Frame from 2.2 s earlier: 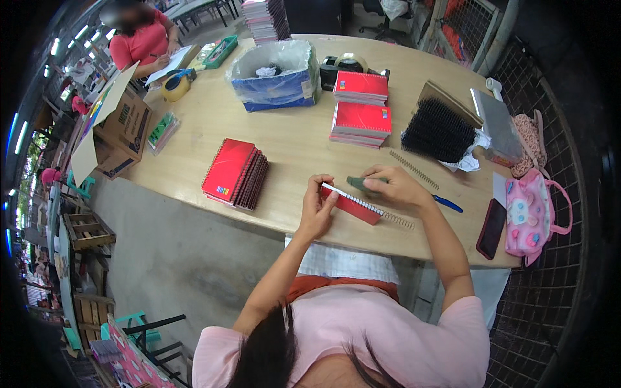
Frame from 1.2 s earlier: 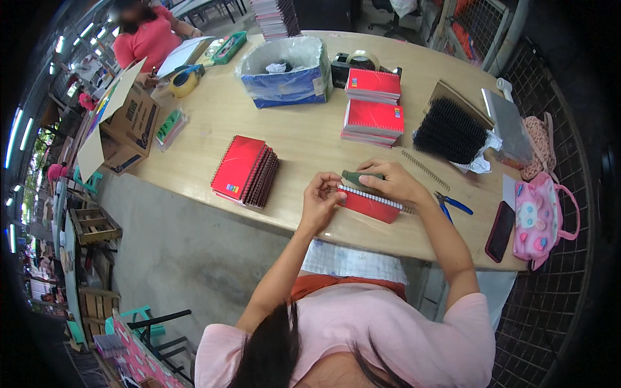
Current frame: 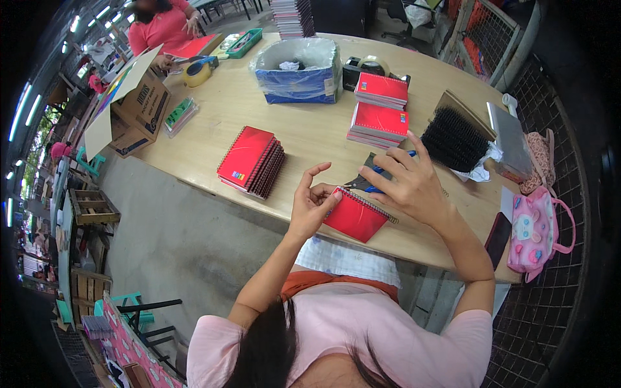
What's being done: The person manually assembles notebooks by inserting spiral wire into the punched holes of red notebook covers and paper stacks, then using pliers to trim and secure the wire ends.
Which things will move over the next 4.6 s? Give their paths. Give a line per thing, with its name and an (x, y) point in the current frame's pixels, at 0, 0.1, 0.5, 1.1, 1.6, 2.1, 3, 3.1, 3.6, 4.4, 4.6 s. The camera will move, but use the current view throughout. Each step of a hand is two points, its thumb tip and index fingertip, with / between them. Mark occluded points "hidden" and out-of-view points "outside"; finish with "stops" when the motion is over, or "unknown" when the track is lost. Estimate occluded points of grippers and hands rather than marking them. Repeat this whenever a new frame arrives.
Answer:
small red notebook: (357, 216) (356, 216) (355, 220) (352, 197) (342, 225) (340, 228) (340, 231) (340, 232) (351, 208) (306, 50) (254, 87)
blue-handled pliers: (374, 180) (371, 180) (365, 183) (383, 190) (372, 191) (362, 191) (362, 194) (361, 194) (393, 191) (411, 202) (411, 203)
spiral binding wire: (368, 205) (367, 204) (365, 207) (371, 197) (356, 220) (354, 222) (353, 222) (353, 222) (360, 196) (308, 34) (259, 71)
left hand: (339, 193)/(327, 165) (338, 193)/(325, 166) (337, 193)/(325, 166) (358, 233)/(363, 221) (337, 194)/(349, 178) (335, 202)/(348, 182) (336, 203)/(340, 182) (336, 203)/(339, 183) (339, 180)/(339, 164) (281, 38)/(285, 34) (228, 78)/(235, 62)
right hand: (374, 193)/(369, 168) (371, 192)/(364, 170) (371, 188)/(362, 176) (365, 198)/(377, 182) (371, 200)/(379, 174) (364, 201)/(371, 183) (366, 200)/(365, 178) (366, 200)/(365, 178) (381, 205)/(386, 182) (405, 209)/(414, 194) (403, 208)/(412, 193)

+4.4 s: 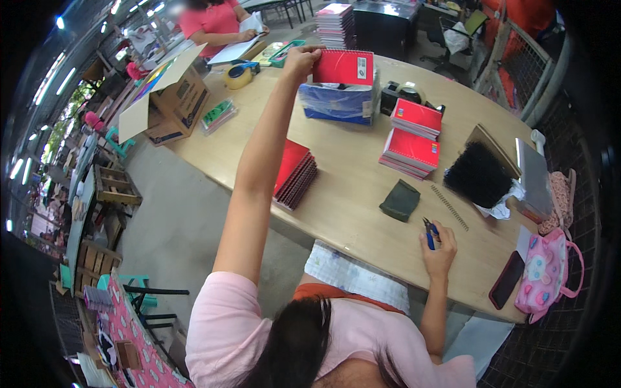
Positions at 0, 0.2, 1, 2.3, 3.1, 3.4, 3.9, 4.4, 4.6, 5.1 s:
small red notebook: (343, 67) (291, 101) (276, 167) stops
small red notebook: (413, 147) (413, 147) (413, 147) (416, 152) (391, 186) (366, 219) (366, 221) stops
blue-handled pliers: (431, 234) (431, 237) (430, 236) (459, 231) (452, 232) stops
spiral binding wire: (346, 51) (297, 85) (261, 161) hidden hidden hidden hidden hidden hidden hidden
spiral binding wire: (449, 208) (449, 208) (449, 208) (449, 208) (445, 192) (426, 220) (414, 230) stops
left hand: (320, 52)/(324, 49) (267, 89)/(275, 74) (283, 200)/(264, 169) (424, 163)/(438, 163) (355, 167)/(379, 137) (347, 215)/(357, 204) (361, 219)/(358, 211) (362, 219)/(361, 214) stops
right hand: (424, 237)/(434, 223) (422, 236)/(432, 223) (426, 243)/(444, 226) (446, 242)/(456, 233) (449, 199)/(447, 190) (424, 221)/(419, 209) (404, 227)/(401, 218) (401, 233)/(402, 222) (396, 236)/(399, 223) (392, 229)/(394, 216)

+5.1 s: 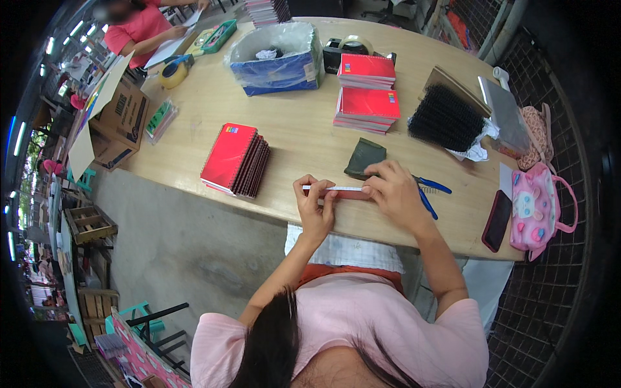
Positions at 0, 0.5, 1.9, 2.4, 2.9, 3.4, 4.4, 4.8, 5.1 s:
small red notebook: (341, 192) (344, 192) (351, 193) (351, 193) (349, 193) (345, 202) (323, 194) (352, 174) (357, 212)
dark green rubber pad: (366, 158) (384, 175) (355, 169) (347, 163) (355, 158) stops
blue-handled pliers: (426, 190) (426, 190) (426, 190) (426, 190) (422, 194) (360, 193) (296, 257) (365, 207) (363, 221)
spiral binding wire: (388, 194) (394, 194) (370, 194) (360, 190) (358, 181) (349, 185) (329, 177) (341, 185) (350, 191)
left hand: (334, 191)/(330, 184) (347, 192)/(327, 180) (328, 184)/(312, 161) (328, 185)/(312, 161) (326, 183)/(310, 156) (327, 191)/(308, 158) (315, 184)/(290, 159) (375, 227)/(375, 215) (365, 185)/(365, 165)
right hand: (366, 192)/(365, 178) (397, 177)/(377, 174) (361, 172)/(360, 165) (351, 172)/(349, 161) (424, 203)/(435, 181) (374, 189)/(369, 160) (346, 185)/(341, 160) (376, 174)/(379, 148) (371, 187)/(388, 150)

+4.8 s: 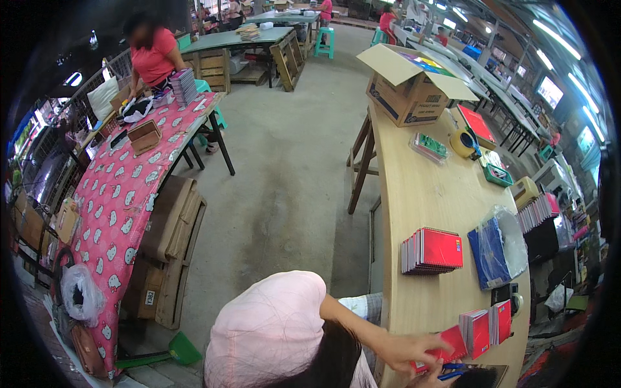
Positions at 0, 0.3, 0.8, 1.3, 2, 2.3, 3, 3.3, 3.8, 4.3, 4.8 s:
small red notebook: (442, 347) (414, 359) (413, 355) (407, 340) (401, 339) (398, 339) (440, 339) (523, 267) (515, 240) (434, 326) (431, 337)
blue-handled pliers: (450, 371) (443, 373) (447, 369) (456, 353) (452, 354) (457, 355) (459, 372) (436, 380) (435, 378) (443, 361) (449, 377)
spiral binding wire: (435, 343) (432, 351) (426, 363) (417, 346) (413, 344) (412, 343) (452, 345) (534, 261) (527, 236) (438, 324) (448, 321)
left hand: (415, 377)/(429, 376) (436, 359)/(451, 354) (436, 343)/(448, 344) (425, 327)/(442, 323) (424, 329)/(440, 322) (425, 328)/(441, 319) (468, 319)/(479, 310) (532, 241)/(534, 234) (527, 216)/(531, 213) (468, 294)/(477, 296) (433, 316)/(454, 316)
right hand: (439, 361)/(454, 355) (429, 361)/(455, 362) (433, 362)/(453, 361) (431, 351)/(451, 347) (427, 351)/(443, 349) (433, 354)/(456, 344) (432, 362)/(450, 356) (421, 375)/(435, 379) (422, 374)/(434, 377) (432, 362)/(427, 348) (428, 360)/(440, 366)

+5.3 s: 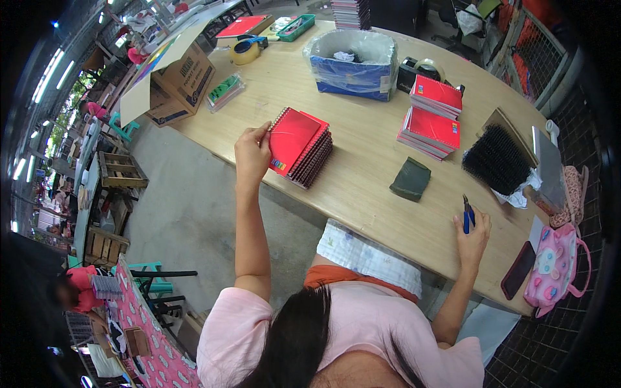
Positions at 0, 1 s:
left hand: (267, 133)/(269, 121) (248, 156)/(261, 131)
right hand: (458, 220)/(472, 207) (346, 106)/(332, 108)

